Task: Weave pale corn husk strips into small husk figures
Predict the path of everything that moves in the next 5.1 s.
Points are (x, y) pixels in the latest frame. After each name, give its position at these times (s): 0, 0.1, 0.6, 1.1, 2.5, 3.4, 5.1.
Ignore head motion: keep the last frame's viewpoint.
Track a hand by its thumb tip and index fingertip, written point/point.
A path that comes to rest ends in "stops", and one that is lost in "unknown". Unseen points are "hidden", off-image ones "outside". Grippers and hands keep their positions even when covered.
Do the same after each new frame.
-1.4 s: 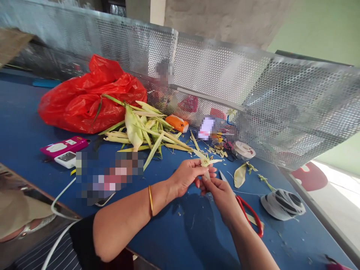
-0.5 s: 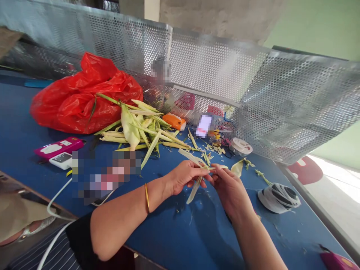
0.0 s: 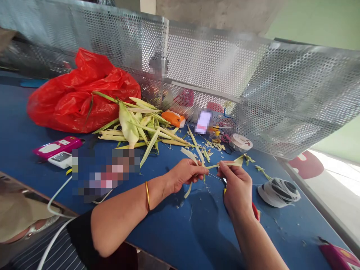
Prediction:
pale woven corn husk strips: (206, 168) (207, 168) (207, 170) (210, 173) (211, 182) (204, 172) (202, 161)
left hand: (213, 172)/(204, 174) (213, 173)/(205, 176) (215, 179)/(211, 184) (213, 173)/(212, 180) (219, 184)/(213, 193) (211, 170)/(209, 175) (203, 160)/(207, 160)
right hand: (219, 161)/(219, 169) (221, 161)/(220, 168) (206, 165)/(205, 171) (212, 163)/(209, 167) (215, 163)/(213, 165) (214, 166)/(215, 174) unknown

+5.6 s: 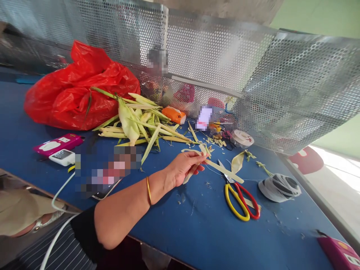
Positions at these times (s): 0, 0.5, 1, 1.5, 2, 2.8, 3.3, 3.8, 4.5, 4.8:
pale woven corn husk strips: (205, 158) (204, 157) (204, 159) (209, 168) (210, 172) (211, 172) (207, 165) (202, 161) (208, 162) (209, 162)
left hand: (208, 157)/(207, 158) (206, 152)/(208, 157) (207, 160)/(207, 161) (211, 158)/(213, 168) (218, 172)/(213, 177) (216, 178)/(212, 185) (208, 159)/(208, 166) (208, 159)/(203, 166) (209, 156)/(210, 160) (211, 159)/(210, 163)

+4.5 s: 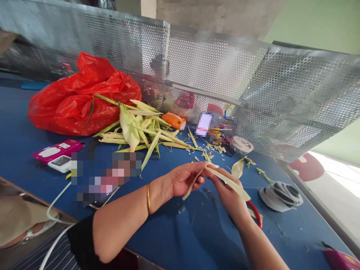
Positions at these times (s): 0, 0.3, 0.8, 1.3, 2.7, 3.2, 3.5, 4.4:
pale woven corn husk strips: (209, 170) (209, 170) (211, 181) (211, 184) (205, 175) (208, 174) (202, 171) (209, 178)
left hand: (209, 164)/(211, 168) (211, 167)/(210, 171) (215, 179)/(211, 187) (212, 185)/(209, 194) (210, 169)/(212, 173) (213, 171)/(214, 177) (203, 164)/(207, 166) (216, 178)/(214, 185)
right hand: (208, 174)/(203, 175) (209, 172)/(204, 173) (219, 169)/(213, 172) (213, 173)/(214, 175) (211, 178)/(210, 179) (208, 172)/(213, 183) (209, 173)/(213, 169) (213, 172)/(216, 181)

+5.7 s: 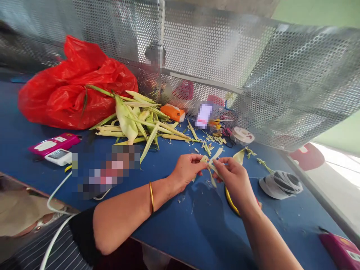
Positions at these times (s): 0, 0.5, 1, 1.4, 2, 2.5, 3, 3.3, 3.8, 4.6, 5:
pale woven corn husk strips: (210, 163) (208, 161) (211, 164) (210, 164) (211, 165) (209, 165) (208, 164) (208, 165) (207, 165) (213, 173) (213, 173)
left hand: (211, 163)/(211, 163) (210, 161)/(206, 158) (211, 165)/(206, 161) (210, 166)/(207, 162) (210, 166)/(208, 161) (209, 167)/(209, 158) (207, 167)/(205, 160) (207, 168)/(208, 161) (204, 168)/(209, 159) (211, 175)/(216, 167) (211, 177)/(208, 168)
right hand: (212, 158)/(214, 164) (213, 163)/(214, 170) (217, 159)/(216, 165) (213, 163)/(213, 169) (213, 164)/(216, 172) (212, 161)/(216, 161) (212, 165)/(211, 167) (214, 164)/(211, 168) (211, 165)/(209, 167) (214, 159)/(209, 170) (211, 165)/(212, 170)

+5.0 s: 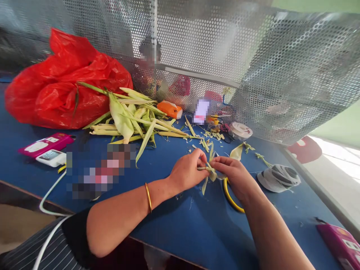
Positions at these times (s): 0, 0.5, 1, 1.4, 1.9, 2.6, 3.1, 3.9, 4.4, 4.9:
pale woven corn husk strips: (210, 170) (209, 173) (211, 171) (215, 180) (213, 183) (206, 166) (208, 165) (202, 150) (201, 152) (200, 155)
left hand: (208, 173)/(206, 164) (202, 171)/(206, 163) (210, 176)/(213, 178) (219, 187)/(214, 191) (222, 188)/(219, 195) (219, 169)/(211, 174) (220, 172)/(211, 176) (211, 154)/(209, 154) (207, 151)/(206, 152) (212, 160)/(204, 162)
right hand: (208, 161)/(210, 166) (205, 164)/(211, 170) (211, 159)/(213, 163) (212, 157)/(215, 163) (207, 159)/(210, 164) (212, 153)/(211, 163) (210, 155)/(211, 162) (204, 164)/(205, 173) (212, 158)/(212, 167) (208, 161)/(207, 165)

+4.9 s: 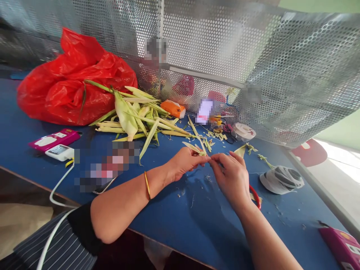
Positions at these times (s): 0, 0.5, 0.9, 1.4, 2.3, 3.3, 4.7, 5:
pale woven corn husk strips: (203, 154) (208, 157) (211, 165) (208, 171) (214, 180) (203, 151) (203, 152) (205, 153)
left hand: (215, 159)/(207, 161) (215, 163)/(212, 165) (217, 167)/(213, 173) (215, 178)/(210, 179) (219, 177)/(217, 186) (211, 149)/(209, 152) (212, 154)/(208, 156) (211, 155)/(207, 159)
right hand: (211, 159)/(209, 163) (216, 152)/(210, 162) (213, 154)/(212, 161) (204, 163)/(205, 164) (211, 157)/(214, 162) (222, 154)/(220, 153) (210, 159)/(206, 164) (214, 155)/(212, 163)

